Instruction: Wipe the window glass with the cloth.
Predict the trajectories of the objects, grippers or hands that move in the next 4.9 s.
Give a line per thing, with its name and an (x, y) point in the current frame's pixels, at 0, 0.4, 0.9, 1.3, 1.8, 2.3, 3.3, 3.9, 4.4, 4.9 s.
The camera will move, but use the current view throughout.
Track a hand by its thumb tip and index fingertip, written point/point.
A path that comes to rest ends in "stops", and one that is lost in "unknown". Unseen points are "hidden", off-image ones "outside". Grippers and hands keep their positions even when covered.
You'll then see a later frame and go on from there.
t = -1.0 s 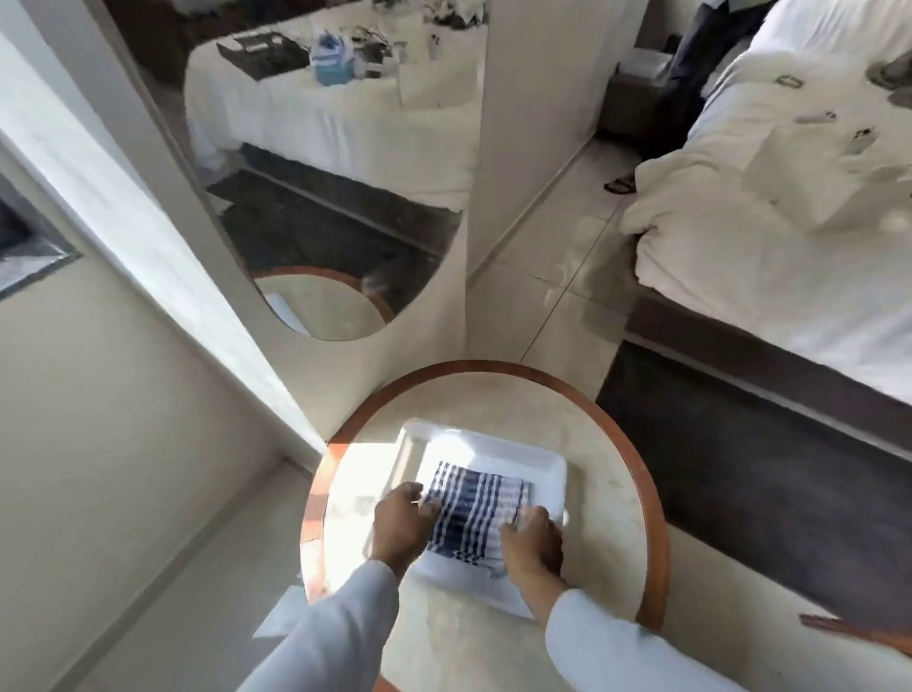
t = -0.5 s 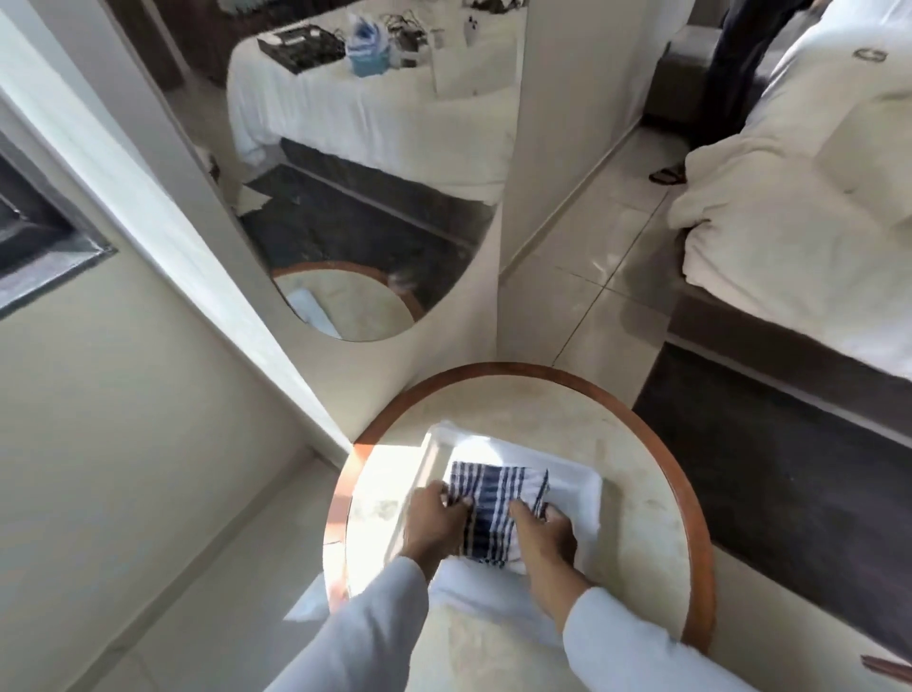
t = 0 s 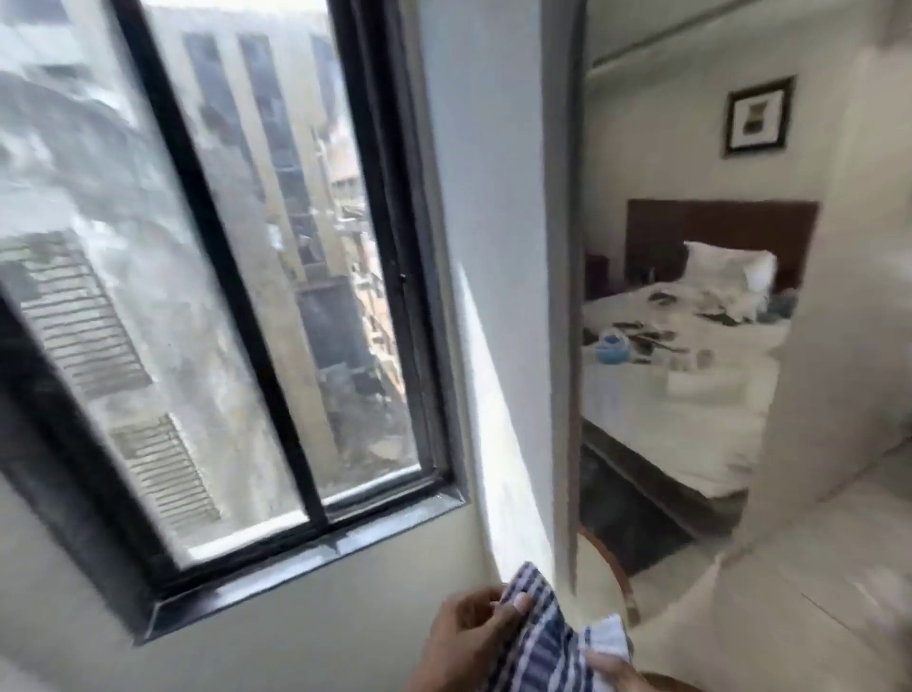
navy and white checked cloth: (549, 649) (223, 444) (72, 287) (72, 303) (115, 210) (114, 222) (140, 194) (129, 340) (157, 261) (303, 250)
left hand: (537, 603)/(536, 616) (152, 390)/(170, 385) outside/(20, 257) (4, 265)/(45, 276) outside outside outside outside outside (182, 118)/(143, 53)
right hand: outside/(587, 689) (246, 437)/(247, 436) (58, 254)/(56, 267) (75, 269)/(71, 285) (119, 167)/(112, 175) (61, 269)/(60, 209) (97, 216)/(104, 171) (104, 382)/(75, 329) (113, 284)/(125, 238) (315, 226)/(306, 239)

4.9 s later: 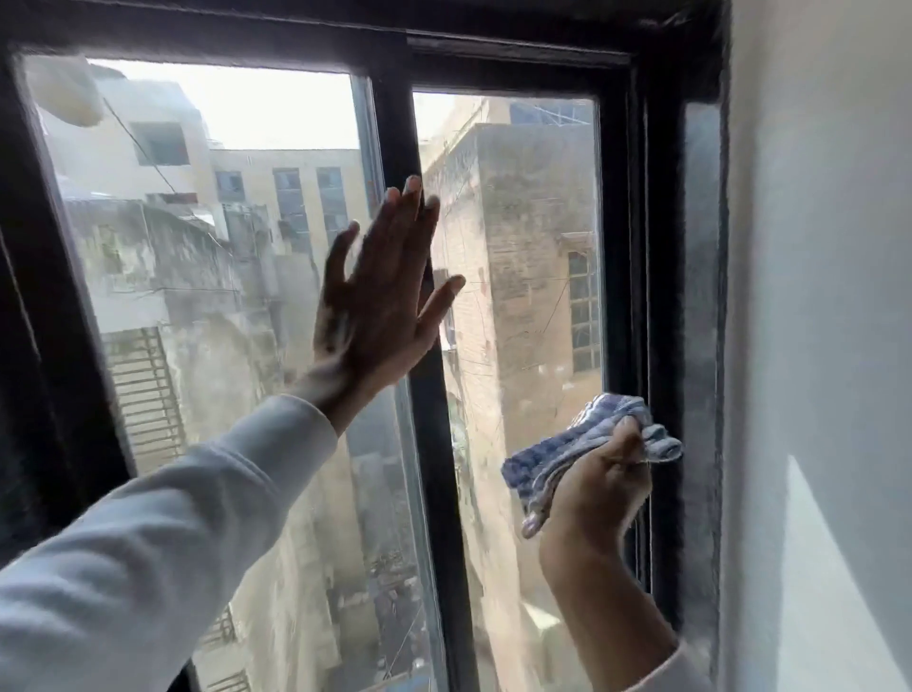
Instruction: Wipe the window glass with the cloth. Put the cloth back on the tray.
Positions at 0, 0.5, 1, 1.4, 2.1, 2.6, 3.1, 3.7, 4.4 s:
navy and white checked cloth: (587, 451) (504, 361) (536, 343) (510, 356) (585, 363) (543, 399) outside hidden outside
left hand: (451, 269)/(420, 188) (458, 264)/(426, 197) (460, 265)/(420, 195) (462, 264)/(420, 196) (465, 262)/(422, 194) (509, 325)/(482, 310) (810, 465)/(802, 489) unknown
right hand: (630, 421)/(576, 425) (458, 383)/(459, 334) (498, 371)/(504, 322) (475, 388)/(466, 340) (546, 362)/(584, 327) (601, 331)/(526, 342) outside unknown

